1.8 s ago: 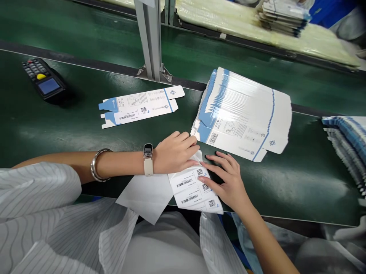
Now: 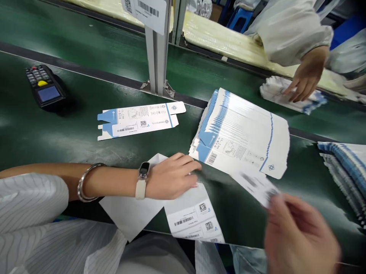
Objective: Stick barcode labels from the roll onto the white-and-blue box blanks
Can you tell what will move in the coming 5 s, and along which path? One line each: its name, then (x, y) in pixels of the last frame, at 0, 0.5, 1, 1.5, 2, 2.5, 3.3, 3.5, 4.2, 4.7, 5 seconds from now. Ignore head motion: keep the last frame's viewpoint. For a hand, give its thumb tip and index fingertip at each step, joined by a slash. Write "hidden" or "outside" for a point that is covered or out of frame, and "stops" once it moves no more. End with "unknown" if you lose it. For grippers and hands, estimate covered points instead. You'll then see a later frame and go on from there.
white barcode label: hidden (224, 168) (222, 167) (221, 165) (221, 160) (222, 161) (251, 172) (259, 157) (140, 138) stops
white-and-blue box blank: (237, 160) (237, 160) (237, 160) (237, 160) (237, 160) (237, 160) (294, 182) (327, 165) (151, 131) stops
left hand: (197, 185)/(188, 183) (191, 177)/(184, 178) (189, 176)/(183, 178) (191, 176)/(188, 176) (190, 176)/(187, 176) (192, 179)/(191, 174) (189, 178)/(190, 175) (190, 178)/(190, 178) (198, 179)/(194, 174) (197, 185)/(191, 178) (204, 191)/(198, 194)

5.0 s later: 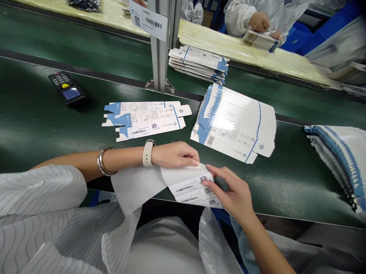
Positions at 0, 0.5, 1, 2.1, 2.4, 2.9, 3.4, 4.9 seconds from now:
white label backing strip: (169, 179) (165, 183) (164, 188) (165, 173) stops
white barcode label: (191, 185) (187, 189) (188, 189) (216, 144) (215, 143) (215, 143) (215, 142) (143, 126)
white barcode label: (196, 196) (193, 199) (196, 199) (182, 188) stops
left hand: (199, 164)/(195, 169) (208, 170)/(185, 169) (216, 165)/(197, 178) (188, 157)/(179, 154) (189, 158)/(180, 155) (191, 158)/(181, 155) (192, 157)/(187, 155) (191, 160)/(185, 157)
right hand: (206, 181)/(205, 168) (204, 186)/(209, 166) (208, 184)/(204, 174) (226, 150)/(231, 150) (224, 149)/(229, 149) (224, 149)/(229, 149) (224, 148)/(228, 148) (240, 160)/(260, 155)

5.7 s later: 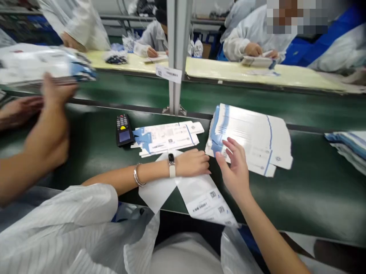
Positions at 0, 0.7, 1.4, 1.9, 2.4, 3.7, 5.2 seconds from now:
white label backing strip: (186, 186) (186, 186) (191, 185) (189, 181) (188, 188) (192, 180) (192, 180)
white-and-blue box blank: (206, 147) (172, 140) (172, 140) (172, 140) (172, 140) (172, 140) hidden
white barcode label: (205, 202) (205, 202) (208, 196) (208, 192) hidden (234, 161) (234, 163)
left hand: (211, 175)/(201, 169) (212, 170)/(206, 167) (213, 165)/(207, 167) (219, 176)/(199, 175) (210, 173)/(197, 171) (211, 171)/(219, 160) unknown
right hand: (216, 156)/(220, 143) (219, 193)/(215, 182) (218, 189)/(218, 175) (224, 191)/(219, 182) unknown

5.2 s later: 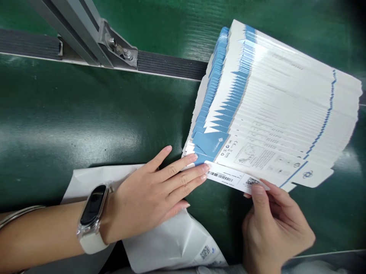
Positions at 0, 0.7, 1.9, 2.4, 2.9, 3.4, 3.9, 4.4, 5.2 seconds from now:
white barcode label: (234, 180) (234, 179) (231, 209) (219, 181) (218, 189) (223, 177) (225, 186) (224, 187) (231, 194)
right hand: (256, 184)/(260, 182) (254, 183)/(259, 177) (235, 186)/(241, 164) (235, 164)/(240, 154) (237, 157)/(240, 150) (235, 157)/(238, 154) (232, 164)/(238, 153) (233, 167)/(237, 159) (231, 170)/(237, 163)

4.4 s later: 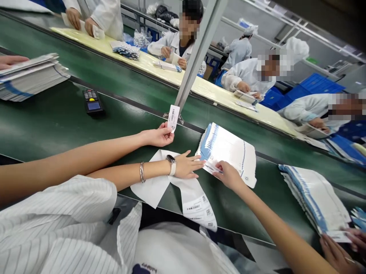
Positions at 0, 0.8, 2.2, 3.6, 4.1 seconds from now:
white barcode label: (211, 167) (213, 168) (217, 170) (141, 135) (141, 135)
white barcode label: (173, 119) (173, 119) (173, 119) (173, 119) (203, 131)
right hand: (215, 172)/(216, 169) (214, 172)/(216, 170) (222, 175)/(225, 175) (192, 123)/(184, 130) (206, 124)/(208, 128)

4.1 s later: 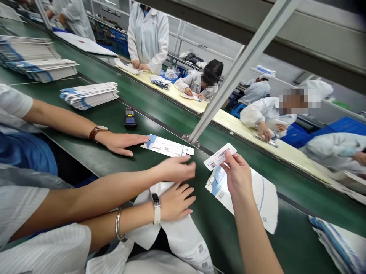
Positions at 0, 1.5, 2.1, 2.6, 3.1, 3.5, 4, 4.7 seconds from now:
white label backing strip: (169, 227) (111, 231) (165, 255) (165, 255) (165, 255) (165, 255) hidden hidden
white barcode label: (220, 157) hidden (217, 216) (213, 228) (216, 201) (230, 210) (224, 211) (221, 208)
left hand: (192, 211)/(196, 200) (141, 247)/(132, 242) (188, 238)/(189, 227) (223, 218)/(219, 218) (218, 193)/(215, 197) (205, 187)/(206, 183) (205, 202)/(213, 188) (204, 204)/(210, 190)

